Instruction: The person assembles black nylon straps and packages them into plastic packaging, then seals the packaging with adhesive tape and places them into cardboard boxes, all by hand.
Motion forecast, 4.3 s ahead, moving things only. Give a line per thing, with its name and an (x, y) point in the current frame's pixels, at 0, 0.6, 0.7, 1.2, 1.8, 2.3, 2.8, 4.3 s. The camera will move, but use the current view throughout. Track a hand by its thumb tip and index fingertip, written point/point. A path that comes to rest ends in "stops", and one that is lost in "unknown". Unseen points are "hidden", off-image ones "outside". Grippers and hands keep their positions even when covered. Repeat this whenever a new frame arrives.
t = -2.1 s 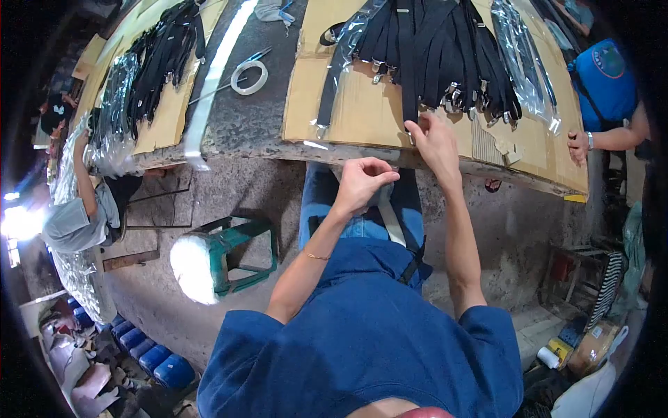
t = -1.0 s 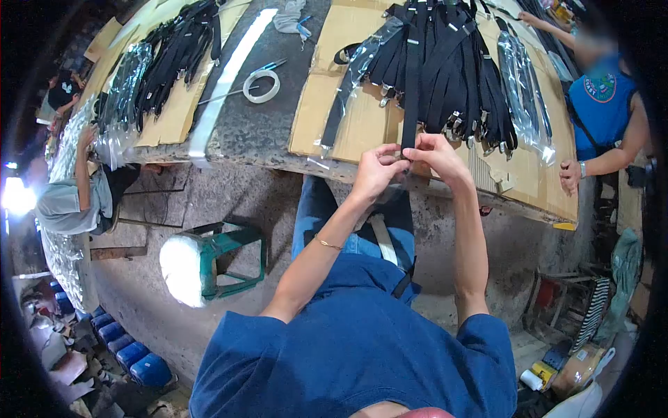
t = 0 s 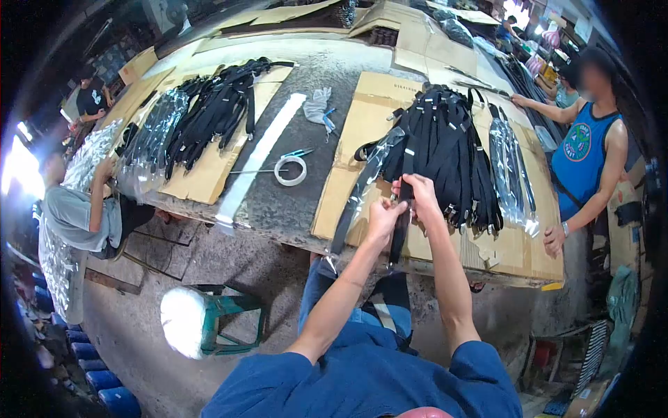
black strap with one plastic-sleeved leg: (408, 172) (404, 163) (406, 163) (401, 150) (406, 151) (407, 146) (424, 131) (524, 128)
clear plastic sleeve: (397, 246) (395, 230) (394, 228) (397, 226) (400, 223) (403, 211) (414, 205) (508, 196)
left hand: (407, 202)/(392, 205) (404, 170)/(392, 174) (405, 161)/(394, 165) (401, 151)/(392, 157) (411, 128)/(400, 135) (398, 128)/(396, 119) (421, 109)/(423, 93) (512, 120)/(512, 118)
right hand: (404, 175)/(401, 179) (406, 144)/(400, 147) (407, 145)/(402, 149) (400, 136)/(402, 139) (413, 131)/(412, 133) (416, 128)/(412, 129) (439, 98)/(434, 96) (550, 107)/(544, 93)

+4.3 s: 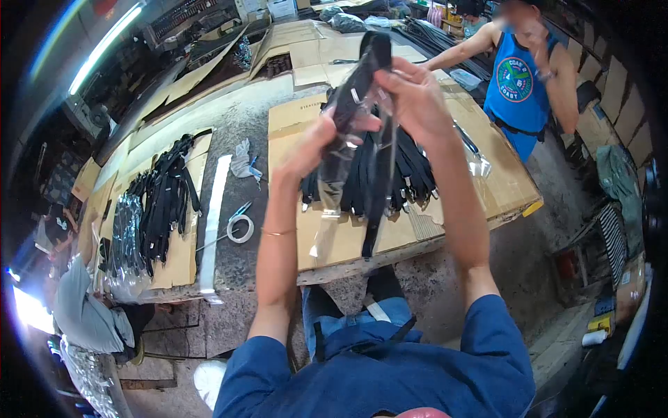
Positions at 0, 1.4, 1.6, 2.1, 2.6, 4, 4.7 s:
black strap with one plastic-sleeved leg: (365, 110) (483, 112) (486, 111) (503, 122) (473, 112) (425, 129) (426, 120)
clear plastic sleeve: (380, 178) (484, 156) (487, 151) (492, 148) (474, 148) (437, 147) hidden
left hand: (332, 120)/(363, 102) (432, 231)/(433, 216) (428, 150)/(425, 142) (409, 147)/(403, 150) (458, 171)/(471, 152) (436, 161)/(430, 154) (429, 179)/(427, 166)
right hand: (381, 73)/(373, 63) (509, 63)/(504, 51) (520, 71)/(518, 58) (528, 83)/(521, 69) (482, 69)/(478, 59) (403, 84)/(405, 76) (406, 109)/(407, 102)

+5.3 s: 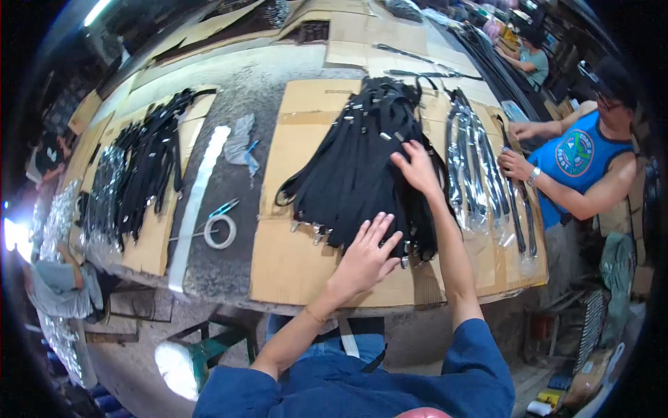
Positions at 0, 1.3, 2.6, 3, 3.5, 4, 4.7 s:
black strap with metal clips: (398, 139) outside (329, 205) stops
clear plastic sleeve: hidden hidden (190, 220) (189, 229) (185, 238) stops
left hand: (393, 261)/(396, 235) (311, 144)/(235, 97) (185, 302)/(187, 304) (186, 302)/(185, 302) (181, 301)/(181, 302) (182, 304)/(178, 302) (170, 306)/(171, 305)

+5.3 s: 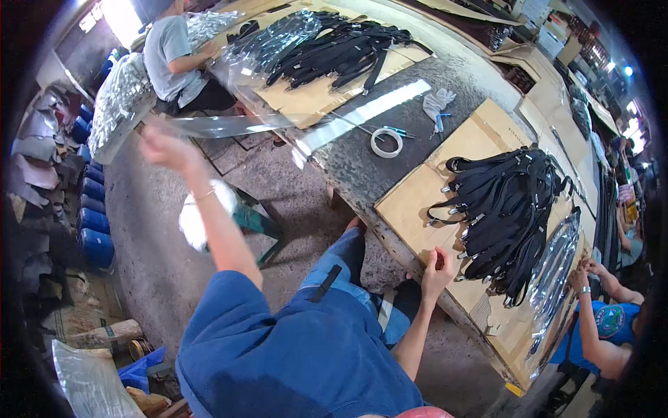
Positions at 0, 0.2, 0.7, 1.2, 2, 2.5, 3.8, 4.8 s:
clear plastic sleeve: (230, 125) (311, 134) (350, 248) (393, 278) (387, 272) (382, 271) (386, 269) (387, 267)
left hand: (154, 128)/(162, 123) (268, 174)/(269, 173) (355, 195)/(354, 208) (409, 265)/(408, 262) (408, 256)/(411, 248) (398, 250)/(396, 238) (401, 246)/(395, 238) (405, 244)/(399, 243)
right hand: (436, 252)/(437, 250) (422, 248)/(433, 237) (354, 299)/(353, 298) (406, 276)/(409, 266) (391, 273)/(391, 272) (390, 272)/(388, 272) (392, 276)/(390, 276) (394, 270)/(391, 268)

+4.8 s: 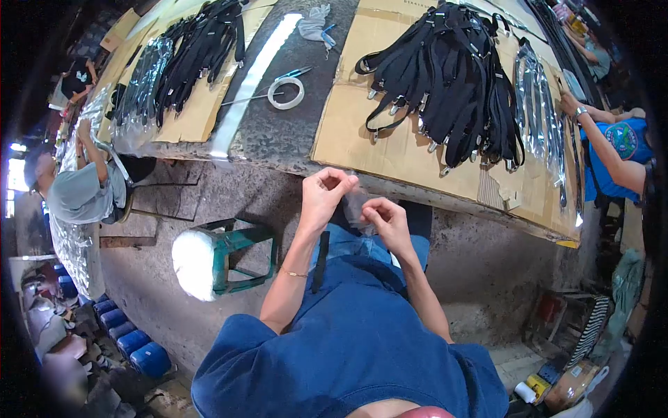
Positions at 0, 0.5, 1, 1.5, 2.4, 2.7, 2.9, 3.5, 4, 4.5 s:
black strap with metal clips: (413, 86) (408, 84) (411, 104) (415, 114) (412, 120) (415, 121) (415, 123) (419, 127) (413, 125) (411, 120)
clear plastic sleeve: (359, 209) (353, 205) (367, 209) (368, 211) (368, 216) (370, 217) stops
left hand: (355, 179)/(350, 182) (352, 179)/(351, 179) (364, 179)/(364, 184) (372, 185)/(371, 186) (366, 196)/(362, 192) (368, 199)/(365, 195) (371, 200)/(368, 194) (373, 196)/(373, 193) (376, 196)/(373, 193) (385, 194)/(382, 196)
right hand: (366, 210)/(363, 209) (375, 135)/(391, 125) (376, 171)/(386, 167) (378, 167)/(390, 158) (383, 172)/(390, 146) (388, 171)/(394, 146) (386, 176)/(393, 148) (393, 173)/(402, 151) (389, 179)/(394, 153) (387, 175)/(385, 168)

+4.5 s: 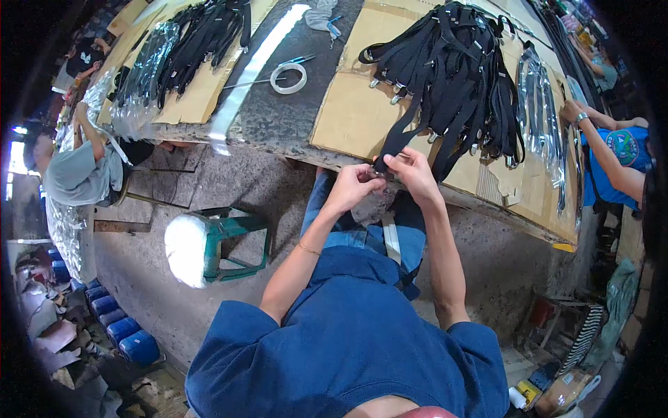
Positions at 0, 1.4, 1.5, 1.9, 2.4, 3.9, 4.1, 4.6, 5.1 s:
black strap with metal clips: (412, 110) (411, 115) (408, 115) (412, 101) (411, 104) (417, 86) (422, 84) (412, 98) (419, 91)
clear plastic sleeve: (372, 204) (371, 204) (373, 202) (376, 197) (377, 191) (383, 174) (386, 167) (389, 171) (397, 157)
left hand: (383, 180)/(379, 182) (393, 170)/(393, 167) (395, 165)/(394, 163) (396, 159)/(397, 160) (402, 148)/(402, 148) (405, 136)/(405, 133) (412, 131)/(412, 125) (411, 128)/(409, 115) (418, 97)/(414, 81)
right hand: (386, 161)/(384, 154) (404, 122)/(400, 122) (397, 127)/(394, 126) (407, 108)/(398, 107) (427, 88)/(419, 95) (421, 73)/(418, 63) (429, 69)/(426, 60) (418, 91)/(414, 85) (421, 91)/(423, 93)

